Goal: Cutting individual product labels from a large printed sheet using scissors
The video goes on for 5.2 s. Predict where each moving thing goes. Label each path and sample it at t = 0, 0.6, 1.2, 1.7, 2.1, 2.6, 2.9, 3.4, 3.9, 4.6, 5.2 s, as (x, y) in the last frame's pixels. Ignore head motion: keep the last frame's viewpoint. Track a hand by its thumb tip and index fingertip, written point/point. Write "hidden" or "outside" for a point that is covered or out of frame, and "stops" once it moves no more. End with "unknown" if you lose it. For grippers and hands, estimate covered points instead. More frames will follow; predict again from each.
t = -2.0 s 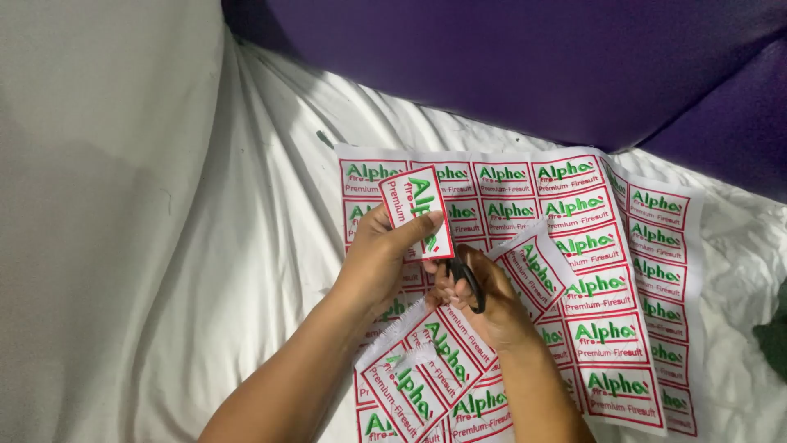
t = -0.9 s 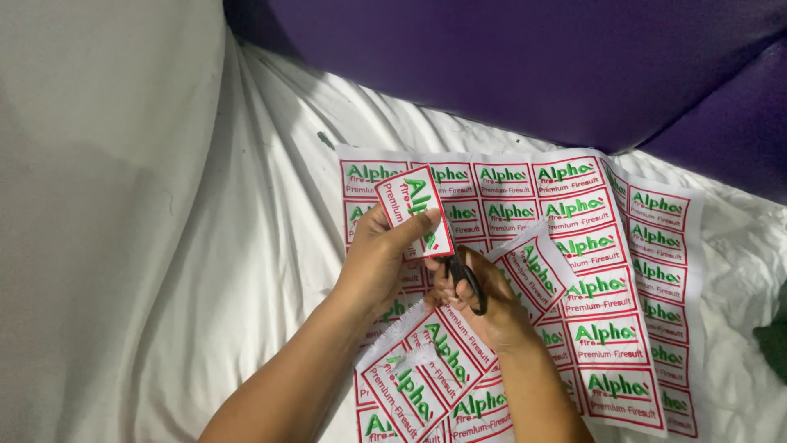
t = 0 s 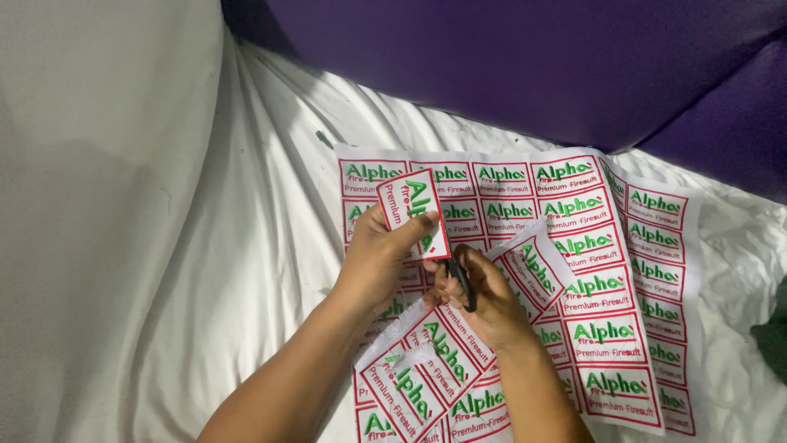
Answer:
single cut-out Alpha label: (414, 214) (414, 214) (415, 215) (415, 215) (414, 214) (436, 233) (438, 247) (426, 251) (427, 257) (423, 257) (420, 250)
black-handled scissors: (454, 263) (454, 263) (455, 264) (456, 264) (458, 258) (499, 241) (483, 248) (474, 252) (460, 262) stops
left hand: (444, 222)/(442, 222) (438, 221)/(438, 219) (441, 224)/(441, 221) (442, 224)/(441, 221) (435, 216)/(435, 210) (457, 234)/(457, 223) (454, 219)/(451, 222) (430, 209)/(431, 216) (443, 220)/(443, 230) (437, 215)/(437, 229) (436, 213)/(439, 225)
right hand: (441, 280)/(450, 281) (444, 279)/(450, 281) (449, 279)/(453, 279) (446, 277)/(453, 278) (459, 273)/(454, 280) (474, 259)/(491, 255) (452, 264)/(482, 265) (461, 262)/(466, 268) (444, 280)/(442, 268) (441, 284)/(439, 271) (444, 274)/(443, 275)

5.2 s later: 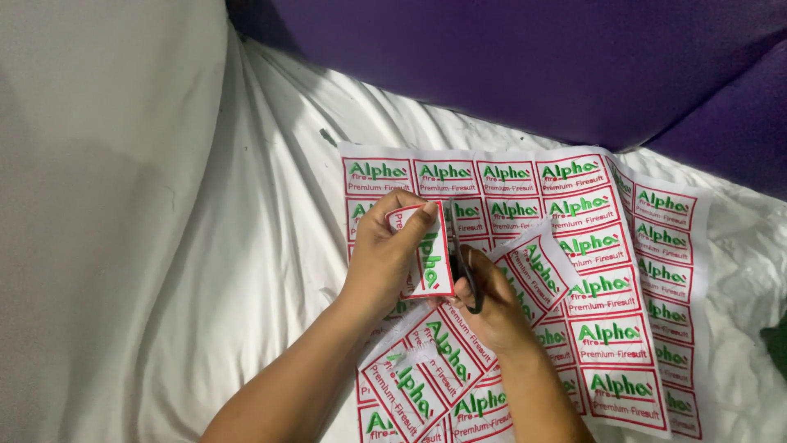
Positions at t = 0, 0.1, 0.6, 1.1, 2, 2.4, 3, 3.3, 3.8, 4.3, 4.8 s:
single cut-out Alpha label: (422, 250) (420, 247) (416, 246) (413, 241) (413, 237) (412, 237) (417, 245) (419, 246) (419, 247) (419, 246) (426, 253)
left hand: (438, 213)/(440, 225) (438, 212)/(438, 222) (435, 208)/(430, 210) (421, 200)/(417, 204) (425, 206)/(412, 195) (421, 206)/(408, 196) (441, 221)/(425, 209) (441, 223)/(426, 209) (439, 224)/(427, 211) (437, 222)/(424, 210) (446, 231)/(432, 214)
right hand: (445, 273)/(445, 275) (452, 279)/(442, 283) (450, 290)/(441, 293) (445, 292)/(441, 292) (441, 286)/(446, 287) (440, 288)/(441, 285) (445, 285)/(438, 281) (445, 285)/(440, 281) (442, 283)/(439, 280) (438, 282)/(437, 284) (440, 278)/(435, 270)

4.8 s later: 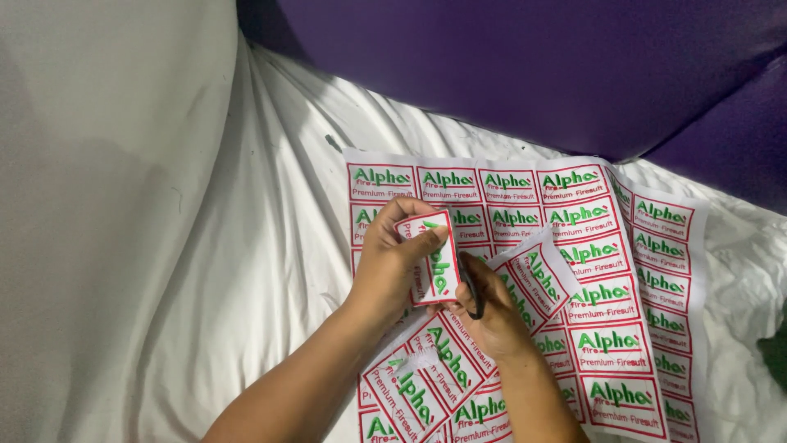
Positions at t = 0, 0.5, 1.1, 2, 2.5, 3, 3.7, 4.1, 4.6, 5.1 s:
left hand: (451, 236)/(437, 218) (448, 234)/(437, 221) (447, 227)/(438, 220) (442, 223)/(435, 221) (434, 220)/(431, 219) (438, 221)/(438, 222) (439, 223)/(439, 224) stops

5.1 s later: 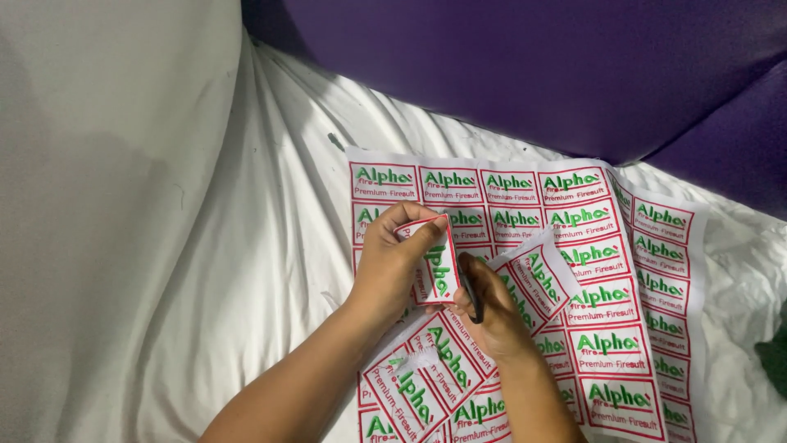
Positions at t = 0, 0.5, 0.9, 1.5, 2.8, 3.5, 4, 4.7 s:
single cut-out Alpha label: (429, 260) (430, 259) (428, 258) (426, 258) (429, 258) (458, 252) (496, 250) (437, 242)
black-handled scissors: (462, 272) (460, 272) (460, 271) (459, 270) (467, 261) (517, 243) (541, 235) (493, 213)
left hand: (447, 224)/(444, 226) (442, 222)/(437, 225) (445, 225)/(442, 226) (446, 227)/(443, 228) (436, 222)/(435, 223) (444, 219)/(441, 209) (474, 240)/(483, 231) unknown
right hand: (445, 287)/(446, 276) (442, 293)/(445, 283) (441, 292)/(445, 287) (446, 289)/(450, 286) (456, 272)/(450, 274) (494, 251)/(516, 261) (509, 236)/(539, 255) (476, 232)/(510, 240)

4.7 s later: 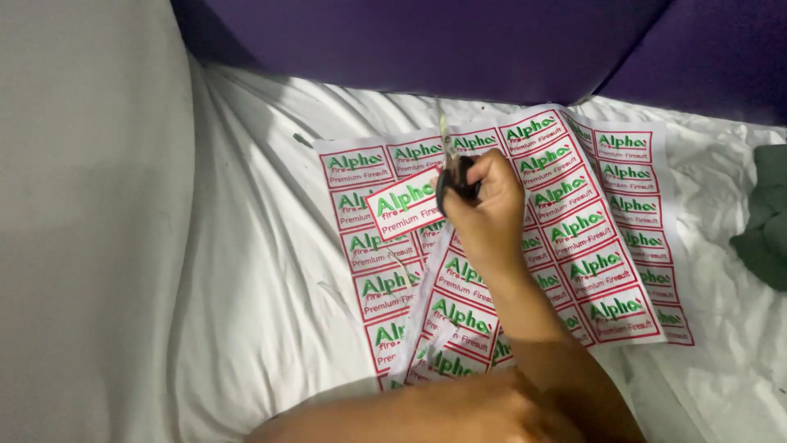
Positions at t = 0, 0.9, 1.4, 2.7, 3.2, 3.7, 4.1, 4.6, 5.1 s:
single cut-out Alpha label: (408, 204) (439, 208) (443, 206) (420, 204) (413, 187) (400, 179) (413, 187) (442, 210) (443, 208)
black-handled scissors: (451, 166) (499, 177) (500, 170) (475, 177) (486, 175) (500, 172) (476, 181) stops
right hand: (441, 187)/(471, 186) (477, 191)/(500, 195) (477, 185)/(501, 191) (454, 195)/(474, 199) (466, 190)/(485, 193) (473, 186)/(495, 192) (459, 194)/(480, 197) (455, 197)/(480, 200) (457, 196)/(486, 203)

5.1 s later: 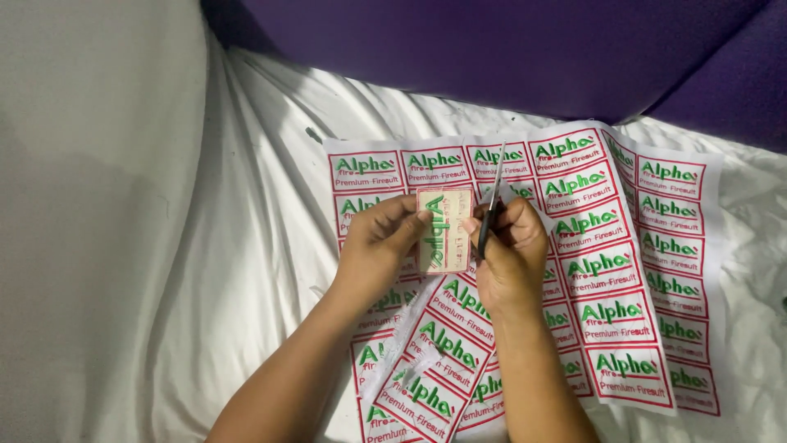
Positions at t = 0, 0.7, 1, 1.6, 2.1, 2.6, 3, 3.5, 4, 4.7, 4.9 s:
single cut-out Alpha label: (445, 230) (426, 235) (426, 235) (430, 235) (445, 228) (451, 225) (460, 207) (466, 208) (462, 204) (425, 210) (440, 205)
black-handled scissors: (492, 207) (471, 213) (471, 215) (473, 214) (494, 207) (501, 203) (513, 199) (519, 197) (516, 199) (479, 203) (497, 199)
left hand: (429, 214)/(443, 207) (408, 207)/(423, 205) (413, 205)/(420, 198) (390, 188)/(397, 199) (384, 183)/(404, 200) (427, 208)/(436, 209) (441, 222)/(438, 207) (422, 208)/(432, 209) (409, 193)/(422, 203) (399, 187)/(388, 173) (399, 188)/(396, 168)
right hand: (462, 218)/(495, 229) (442, 230)/(483, 237) (443, 230)/(482, 237) (446, 229)/(485, 235) (463, 220)/(497, 230) (470, 219)/(498, 229) (483, 207)/(509, 221) (492, 202)/(512, 217) (488, 207)/(512, 221) (458, 222)/(487, 228) (471, 214)/(500, 222)

